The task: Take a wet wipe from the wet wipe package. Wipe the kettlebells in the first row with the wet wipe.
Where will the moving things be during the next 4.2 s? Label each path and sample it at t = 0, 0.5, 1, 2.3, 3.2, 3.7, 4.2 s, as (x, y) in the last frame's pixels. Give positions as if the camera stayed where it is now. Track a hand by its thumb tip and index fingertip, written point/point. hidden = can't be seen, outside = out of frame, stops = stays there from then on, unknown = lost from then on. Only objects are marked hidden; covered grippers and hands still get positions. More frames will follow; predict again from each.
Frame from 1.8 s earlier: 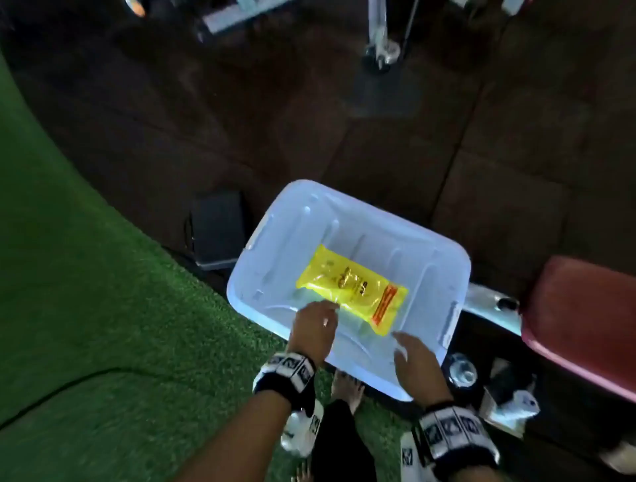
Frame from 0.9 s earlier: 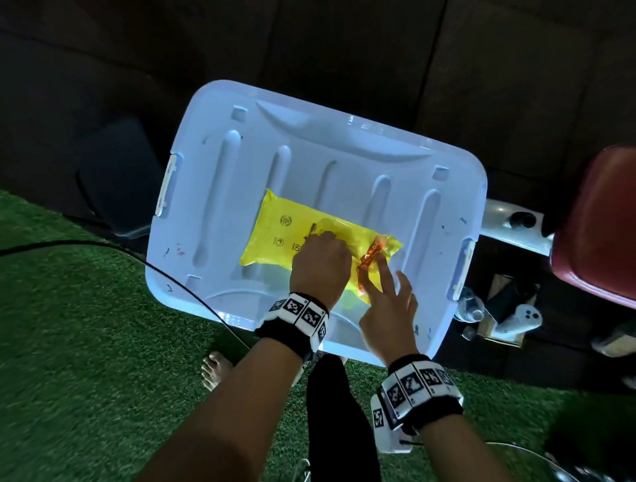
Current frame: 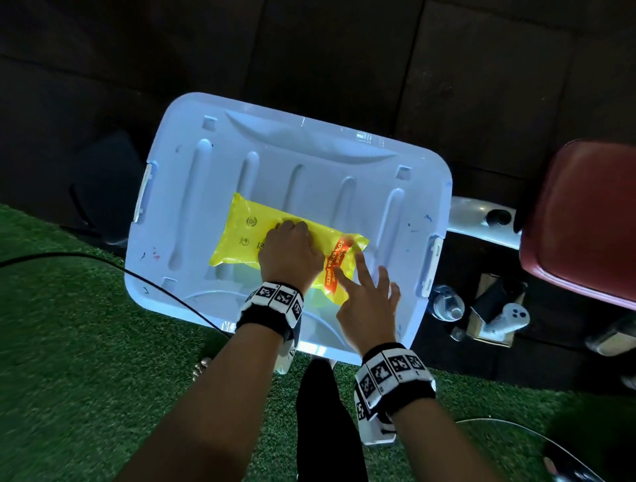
yellow wet wipe package: (288, 244) (289, 248) (283, 249) (275, 253) (283, 269) (344, 343) hidden
white wet wipe: hidden hidden hidden (339, 259) (406, 333) outside outside
left hand: (309, 249)/(306, 244) (293, 256)/(302, 257) (248, 235)/(237, 218) (249, 238)/(239, 227) (313, 299)/(305, 242) (461, 478)/(480, 479) outside
right hand: (356, 307)/(335, 269) (351, 310)/(335, 269) (345, 305)/(330, 275) (363, 249)/(370, 252) (409, 337)/(405, 319) outside outside

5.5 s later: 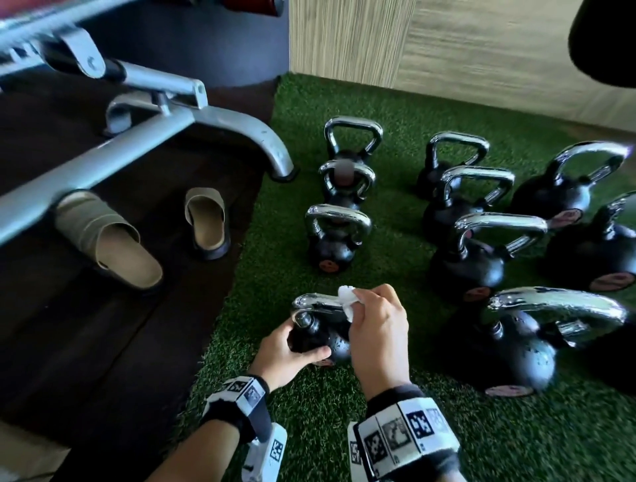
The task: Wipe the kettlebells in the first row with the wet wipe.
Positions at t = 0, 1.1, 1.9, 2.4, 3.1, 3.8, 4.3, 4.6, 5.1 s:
white wet wipe: (347, 301) (347, 355) (314, 302) (317, 287) (290, 320) (314, 299) (316, 281) (323, 290) (325, 340)
left hand: (331, 352)/(312, 328) (315, 347)/(316, 349) (307, 309)/(308, 286) (313, 291)/(320, 278) (289, 326)/(288, 315) (313, 300)/(311, 295) (317, 288)/(315, 280) (323, 291)/(321, 282) (325, 353)/(323, 333)
right hand: (362, 305)/(348, 291) (350, 364)/(347, 356) (337, 334)/(353, 323) (332, 324)/(344, 325) (334, 321)/(346, 323) (327, 330)/(332, 310) (319, 329)/(325, 314) (320, 330)/(324, 314) (318, 334)/(323, 319)

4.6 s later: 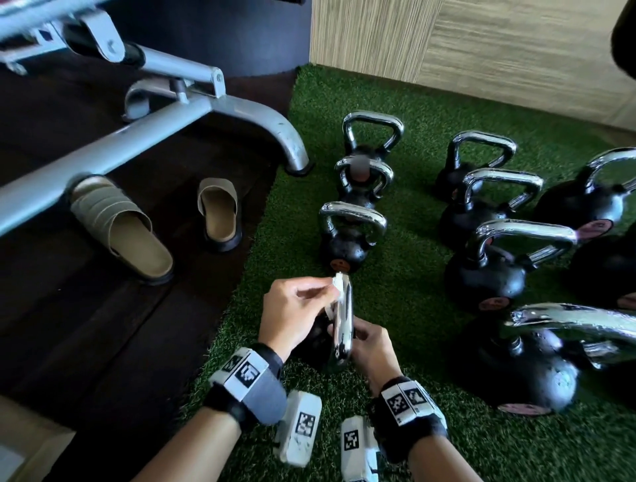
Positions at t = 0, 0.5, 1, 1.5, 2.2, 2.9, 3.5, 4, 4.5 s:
white wet wipe: (335, 292) (334, 344) (319, 352) (330, 310) (336, 296) (341, 285) (335, 301) (328, 347) (329, 351)
small black kettlebell with chrome handle: (333, 328) (337, 321) (335, 322) (334, 344) (337, 325) (330, 323) (325, 315) (318, 318) (322, 323)
left hand: (334, 293)/(333, 283) (334, 358)/(332, 336) (325, 354)/(324, 331) (325, 305)/(331, 302) (347, 355)/(328, 298) (342, 354)/(331, 316) (343, 339)/(349, 307) (336, 358)/(338, 331) (338, 362)/(347, 314)
right hand: (329, 331)/(333, 315) (327, 335)/(332, 320) (342, 336)/(345, 319) (328, 323)/(335, 293) (348, 307)/(346, 298) (348, 285)/(342, 271) (338, 300)/(333, 287) (323, 339)/(316, 333) (323, 344)/(313, 338)

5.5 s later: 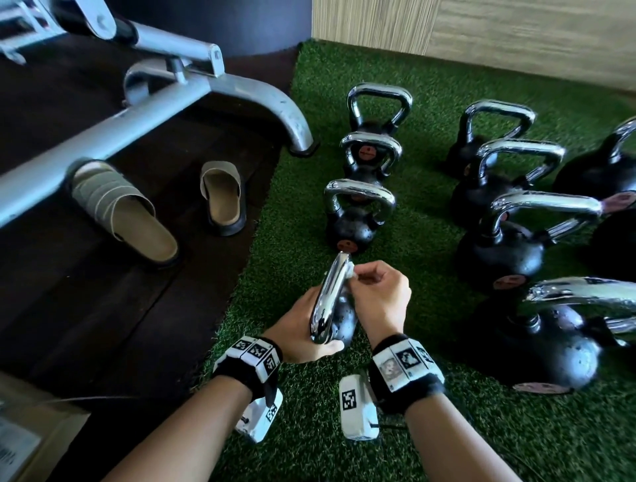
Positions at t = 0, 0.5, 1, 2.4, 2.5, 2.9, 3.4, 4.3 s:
white wet wipe: (350, 270) (347, 264) (344, 258) (410, 214) (412, 206) (379, 178) (367, 188) (388, 218)
small black kettlebell with chrome handle: (333, 306) (335, 304) (335, 310) (344, 319) stops
left hand: (344, 348)/(338, 286) (346, 344)/(351, 291) (350, 351)/(331, 287) (325, 247)/(324, 212) (337, 242)/(331, 212) (353, 230)/(346, 214) (352, 225)/(346, 215) (352, 225)/(348, 215)
right hand: (349, 276)/(351, 272) (347, 278)/(348, 281) (356, 257)/(330, 257) (414, 233)/(401, 207) (417, 220)/(403, 196) (381, 181)/(380, 174) (372, 188)/(368, 186) (393, 225)/(392, 221)

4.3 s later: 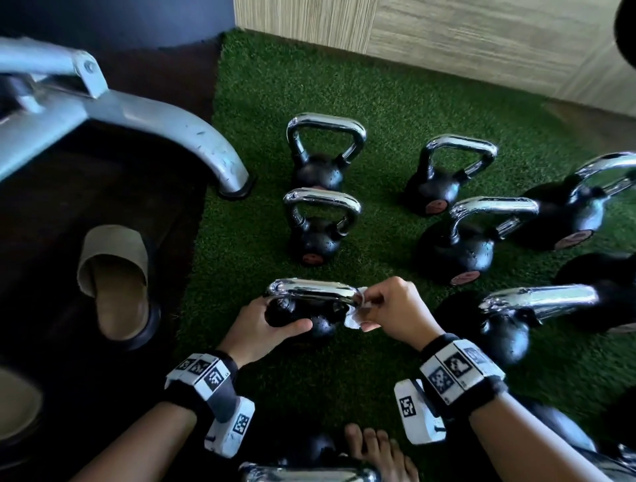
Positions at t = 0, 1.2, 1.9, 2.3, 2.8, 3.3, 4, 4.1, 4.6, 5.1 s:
white wet wipe: (355, 313) (309, 273) (268, 286) (270, 308) (287, 270) (297, 269) (299, 266) (302, 294) (296, 332) (279, 301)
small black kettlebell with chrome handle: (311, 309) (317, 310) (317, 308) (311, 308) (307, 301) (306, 297) (305, 298) (310, 300) (306, 298) (299, 302)
left hand: (309, 325)/(303, 305) (303, 269)/(307, 254) (262, 285)/(267, 270) (265, 306)/(270, 295) (292, 277)/(287, 266) (298, 264)/(297, 257) (300, 272)/(299, 264) (302, 297)/(301, 291) (298, 339)/(298, 331) (274, 309)/(272, 293)
right hand: (362, 321)/(360, 319) (357, 311)/(370, 248) (322, 323)/(336, 308) (323, 322)/(335, 306) (331, 348)/(329, 336) (304, 314)/(304, 295) (306, 312)/(301, 295) (312, 315)/(303, 300) (306, 313)/(306, 302) (331, 280)/(323, 258)

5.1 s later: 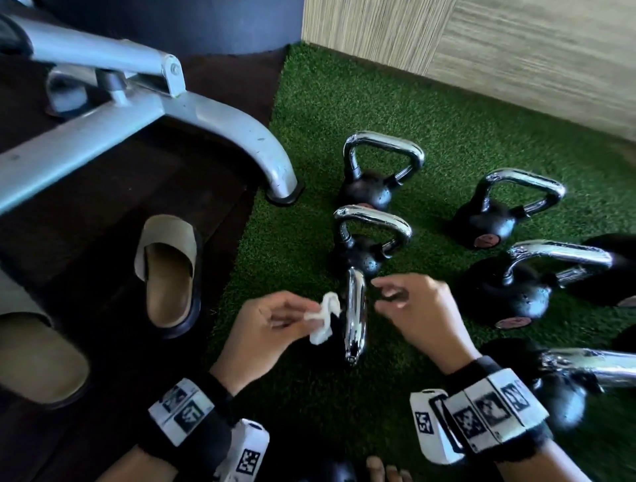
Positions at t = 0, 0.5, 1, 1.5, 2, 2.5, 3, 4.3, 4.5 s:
white wet wipe: (324, 318) (350, 288) (372, 294) (364, 288) (360, 276) (340, 290) (330, 315) (355, 291) (354, 294)
small black kettlebell with chrome handle: (348, 320) (348, 320) (352, 324) (342, 322) (339, 317) (337, 306) (328, 299) (339, 312) (338, 315)
left hand: (318, 325)/(317, 309) (334, 276)/(349, 292) (360, 361)/(341, 283) (345, 357)/(353, 294) (345, 353)/(348, 290) (346, 341)/(354, 298) (339, 341)/(337, 322) (339, 349)/(357, 296) (341, 355)/(356, 295)
right hand: (375, 304)/(370, 280) (350, 302)/(355, 278) (372, 298)/(376, 291) (359, 289)/(360, 277) (360, 283)/(358, 270) (345, 296)/(346, 284) (329, 328)/(330, 320) (347, 303)/(350, 294) (339, 309)/(353, 300)

